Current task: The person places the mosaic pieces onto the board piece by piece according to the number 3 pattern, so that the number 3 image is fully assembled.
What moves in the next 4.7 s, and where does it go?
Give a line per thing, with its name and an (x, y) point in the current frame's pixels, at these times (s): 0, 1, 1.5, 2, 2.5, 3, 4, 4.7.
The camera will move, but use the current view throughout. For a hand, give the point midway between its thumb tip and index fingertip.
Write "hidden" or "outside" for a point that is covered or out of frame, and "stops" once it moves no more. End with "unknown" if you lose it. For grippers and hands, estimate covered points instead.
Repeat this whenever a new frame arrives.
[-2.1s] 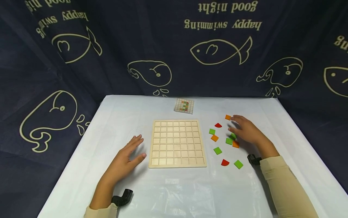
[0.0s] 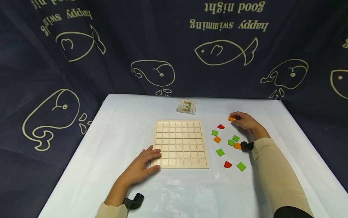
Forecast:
orange square tile: (231, 119) (231, 119) (225, 114) (210, 112) (197, 114) (184, 118) (172, 125) (173, 128)
right hand: (232, 119) (233, 119) (226, 114) (211, 112) (198, 113) (185, 117) (173, 125) (172, 128)

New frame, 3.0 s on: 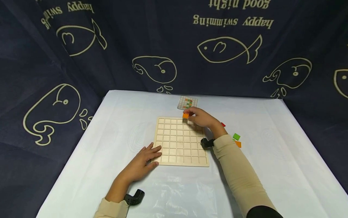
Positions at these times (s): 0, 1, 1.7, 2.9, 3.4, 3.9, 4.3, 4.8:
orange square tile: (185, 116) (173, 123) (174, 126) stops
right hand: (186, 115) (174, 122) (173, 126) (194, 120) (212, 124) (217, 131) stops

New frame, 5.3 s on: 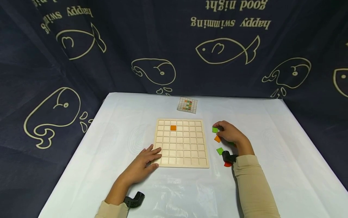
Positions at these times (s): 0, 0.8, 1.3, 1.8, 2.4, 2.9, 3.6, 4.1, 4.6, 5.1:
green square tile: (215, 130) (213, 129) (204, 126) (193, 126) (182, 125) (180, 127) stops
right hand: (216, 131) (215, 129) (205, 126) (194, 126) (183, 125) (180, 126) (180, 128) (187, 124) (208, 123) (220, 123)

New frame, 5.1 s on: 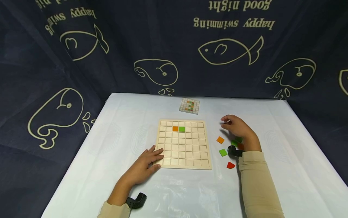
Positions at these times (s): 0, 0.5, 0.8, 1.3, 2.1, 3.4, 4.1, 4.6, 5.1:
red quarter-circle tile: (225, 125) (225, 124) (225, 126) (225, 126) (224, 125) (210, 122) (191, 124) (188, 127) (188, 128)
right hand: (222, 124) (225, 126) (226, 127) (225, 128) (225, 127) (209, 123) (191, 124) (188, 128) (188, 129)

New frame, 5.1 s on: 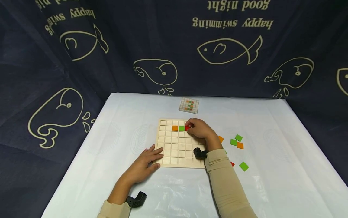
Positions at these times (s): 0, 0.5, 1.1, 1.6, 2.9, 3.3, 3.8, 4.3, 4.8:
green square tile: (239, 138) (239, 138) (239, 138) (239, 138) (239, 137) (239, 137) (239, 137) (235, 134) (216, 129)
right hand: (187, 129) (189, 126) (217, 126) (238, 134) (240, 139) (240, 139) (239, 138) (236, 135) (217, 130)

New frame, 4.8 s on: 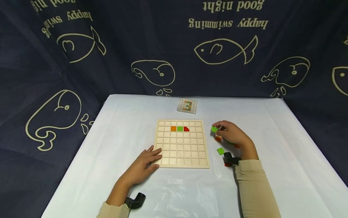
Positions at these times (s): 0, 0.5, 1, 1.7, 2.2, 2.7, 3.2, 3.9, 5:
green square tile: (214, 129) (197, 130) (187, 132) stops
green square tile: (232, 142) (232, 142) (232, 142) (232, 142) (232, 142) (232, 142) (232, 142) (232, 141) (227, 137)
right hand: (215, 130) (198, 130) (187, 132) (187, 135) (193, 132) (214, 132) (229, 137) (233, 142) (228, 138)

